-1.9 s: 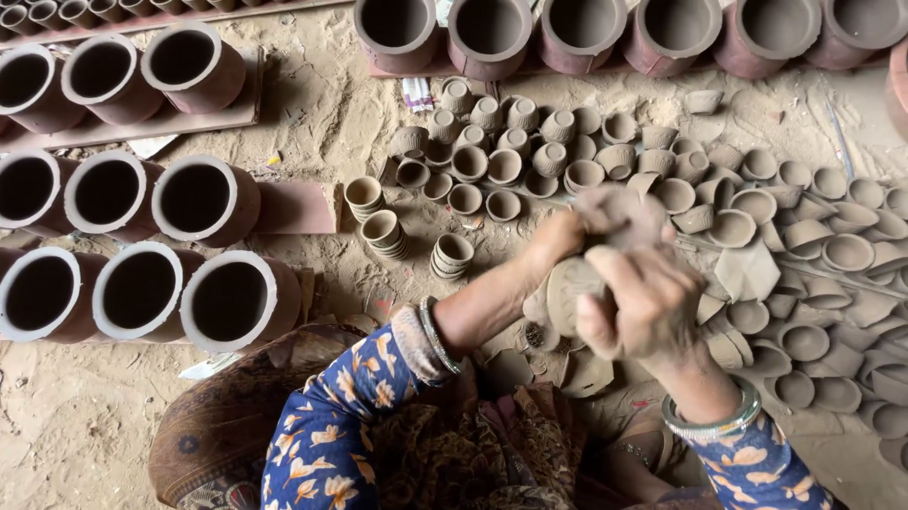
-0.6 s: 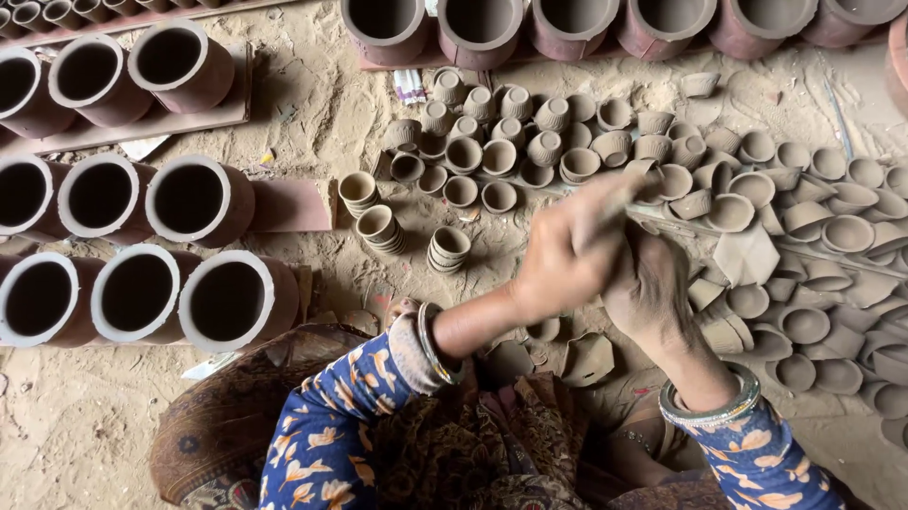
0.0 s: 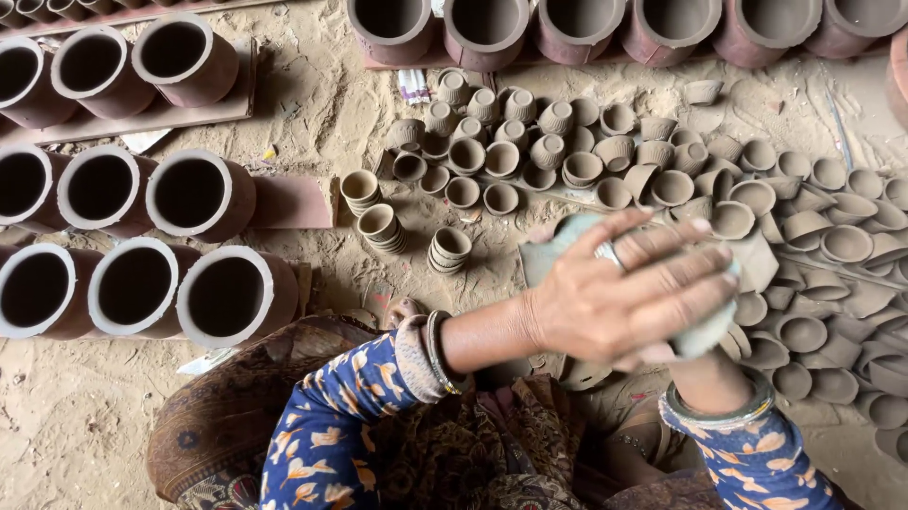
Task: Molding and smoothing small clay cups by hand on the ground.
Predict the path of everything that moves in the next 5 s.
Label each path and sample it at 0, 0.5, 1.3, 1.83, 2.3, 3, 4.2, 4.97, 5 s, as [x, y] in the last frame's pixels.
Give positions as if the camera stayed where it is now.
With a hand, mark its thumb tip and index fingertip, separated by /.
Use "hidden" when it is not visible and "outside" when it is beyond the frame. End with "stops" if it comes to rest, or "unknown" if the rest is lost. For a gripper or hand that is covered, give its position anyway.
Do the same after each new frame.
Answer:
small ribbed clay cup: [583, 276] [591, 261] [594, 247] [576, 285] [663, 221] [650, 216] [630, 244] [633, 231] [641, 222]
piece of sandpaper: [624, 276] [605, 178] [584, 150] [610, 196] [563, 216] [554, 220] [551, 214] [602, 241] [602, 227]
left hand: [688, 320]/[720, 249] [604, 186]/[628, 185] [590, 183]/[607, 161] [608, 182]/[629, 175] [570, 167]/[586, 161] [624, 265]/[664, 218] [595, 277]/[639, 250] [637, 255]/[638, 249] [637, 250]/[642, 240]
right hand: [604, 228]/[588, 207] [588, 252]/[596, 225] [585, 248]/[580, 225] [586, 261]/[586, 248] [711, 185]/[625, 195] [695, 179]/[652, 184] [650, 201]/[633, 213] [671, 203]/[637, 206] [670, 204]/[643, 202]

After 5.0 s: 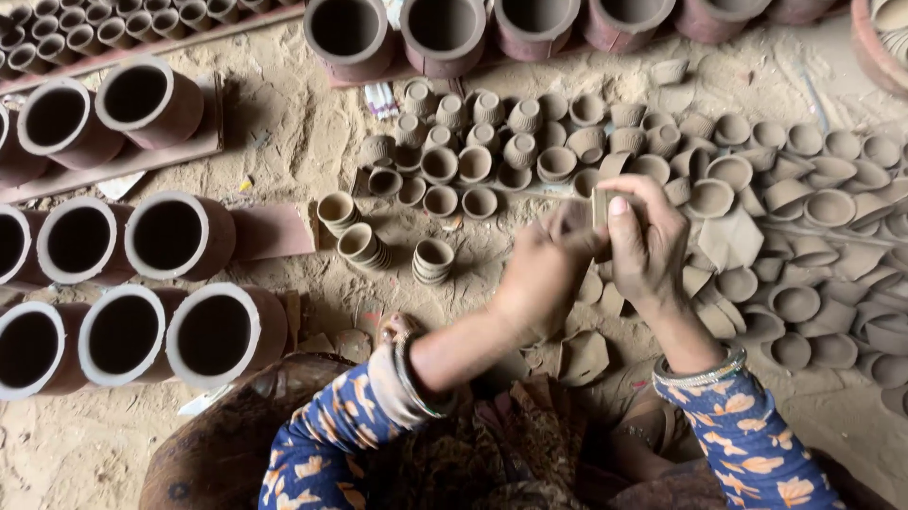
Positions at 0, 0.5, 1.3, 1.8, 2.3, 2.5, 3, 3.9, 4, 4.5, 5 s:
small ribbed clay cup: [604, 217] [609, 239] [600, 222] [605, 241] [597, 225] [592, 221] [602, 233] [600, 224] [602, 233] [610, 231] [595, 222]
piece of sandpaper: [567, 227] [528, 217] [571, 231] [522, 236] [570, 269] [561, 239] [526, 218] [577, 251] [583, 267] [556, 274] [574, 244]
left hand: [604, 246]/[609, 234] [577, 280]/[618, 255] [600, 253]/[607, 239] [596, 292]/[626, 259] [605, 269]/[611, 237] [603, 255]/[607, 231] [578, 274]/[615, 248] [600, 246]/[607, 233] [600, 268]/[605, 235] [613, 291]/[633, 246] [608, 263]/[614, 224]
right hand: [629, 196]/[605, 197] [627, 196]/[597, 214] [626, 188]/[597, 193] [625, 190]/[597, 209] [637, 187]/[604, 187] [612, 189]/[591, 195] [618, 189]/[597, 209] [619, 194]/[607, 192] [626, 194]/[603, 199] [639, 195]/[618, 207] [631, 183]/[602, 203]

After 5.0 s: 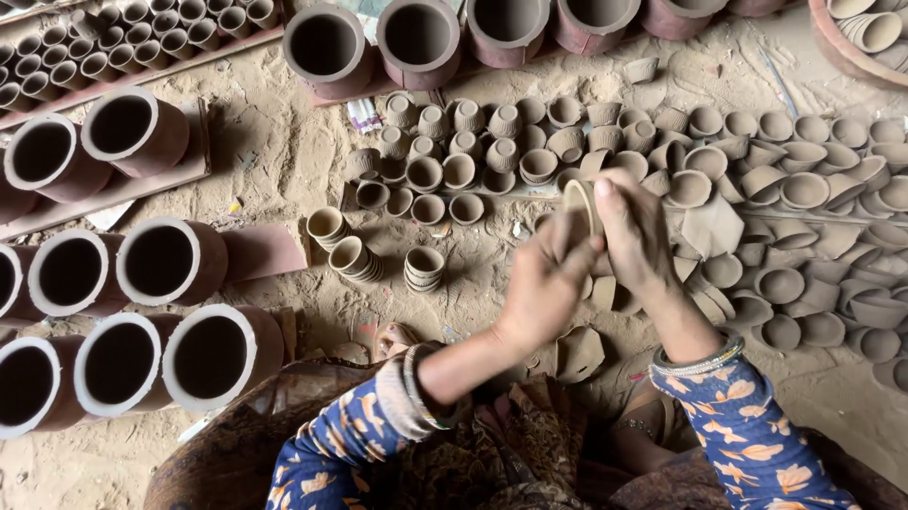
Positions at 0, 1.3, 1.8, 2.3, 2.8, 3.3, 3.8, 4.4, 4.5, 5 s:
small ribbed clay cup: [582, 215] [590, 215] [589, 225] [651, 202] [667, 149] [555, 202] [624, 159] [647, 196] [640, 207] [637, 205]
piece of sandpaper: [562, 238] [573, 242] [523, 220] [491, 176] [481, 165] [538, 161] [493, 164] [509, 169] [512, 172] [520, 185]
left hand: [596, 254]/[599, 215] [598, 253]/[599, 237] [580, 264]/[616, 236] [476, 181]/[487, 142] [478, 147]/[471, 100] [498, 162]/[506, 127] [462, 152]/[485, 115] [470, 159]/[498, 137] [474, 162]/[504, 139] [480, 170]/[509, 148]
right hand: [613, 175]/[588, 197] [611, 185]/[592, 179] [611, 174]/[589, 203] [694, 146]/[623, 167] [642, 159]/[664, 126] [576, 198]/[573, 168] [592, 186]/[604, 157] [669, 164]/[616, 158] [677, 162]/[630, 168] [681, 161]/[619, 171]

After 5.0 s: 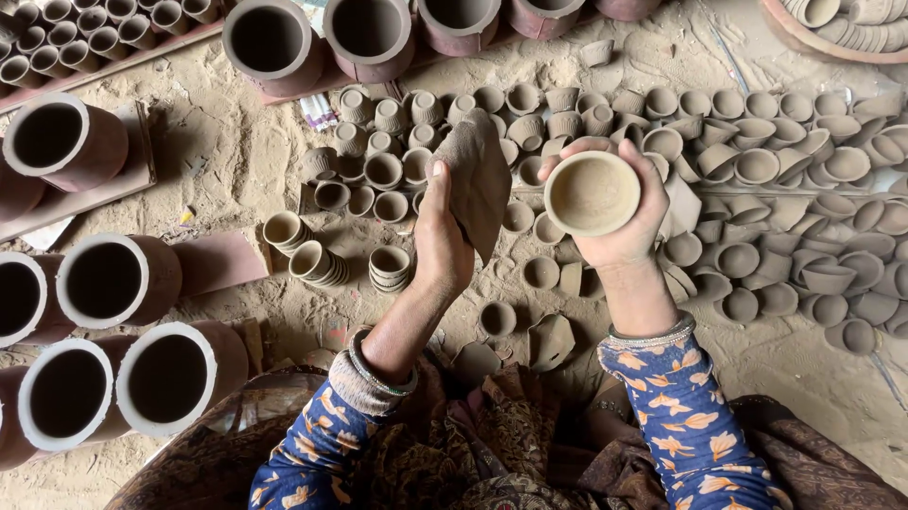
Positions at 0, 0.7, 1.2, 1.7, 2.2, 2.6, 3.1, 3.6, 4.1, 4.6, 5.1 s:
small ribbed clay cup: [592, 193] [618, 155] [576, 149] [514, 175] [516, 164] [567, 164] [598, 193] [603, 213] [594, 207] [633, 175] [590, 144]
piece of sandpaper: [478, 181] [501, 193] [495, 187] [469, 161] [477, 176] [485, 177] [457, 181] [554, 256] [544, 241] [468, 156] [469, 167]
left hand: [436, 168]/[464, 144] [462, 172]/[509, 145] [458, 171]/[498, 147] [439, 166]/[486, 157] [440, 166]/[478, 150] [447, 163]/[480, 144] [514, 212]/[534, 162] [585, 279]/[607, 233] [563, 244]/[577, 221] [460, 170]/[473, 136] [466, 172]/[481, 134]
right hand: [630, 147]/[572, 161] [660, 132]/[611, 116] [640, 132]/[576, 113] [494, 219]/[535, 129] [494, 203]/[558, 118] [577, 183]/[572, 126] [653, 144]/[588, 151] [644, 164]/[590, 174] [633, 156]/[583, 167] [680, 139]/[615, 146] [638, 129]/[579, 127]

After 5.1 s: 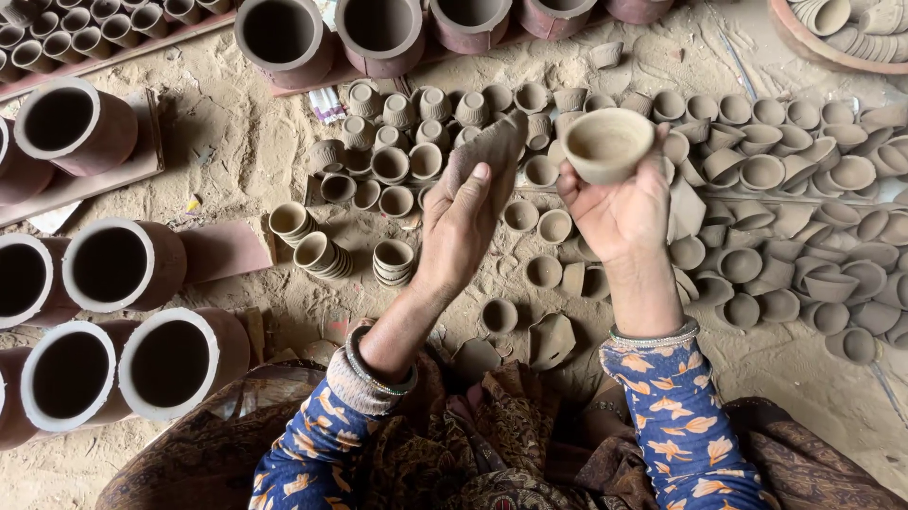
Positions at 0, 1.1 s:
small ribbed clay cup: [607, 144] [543, 166]
left hand: [483, 168]/[498, 130] [454, 150]/[469, 112]
right hand: [657, 131]/[597, 127] [595, 145]/[536, 146]

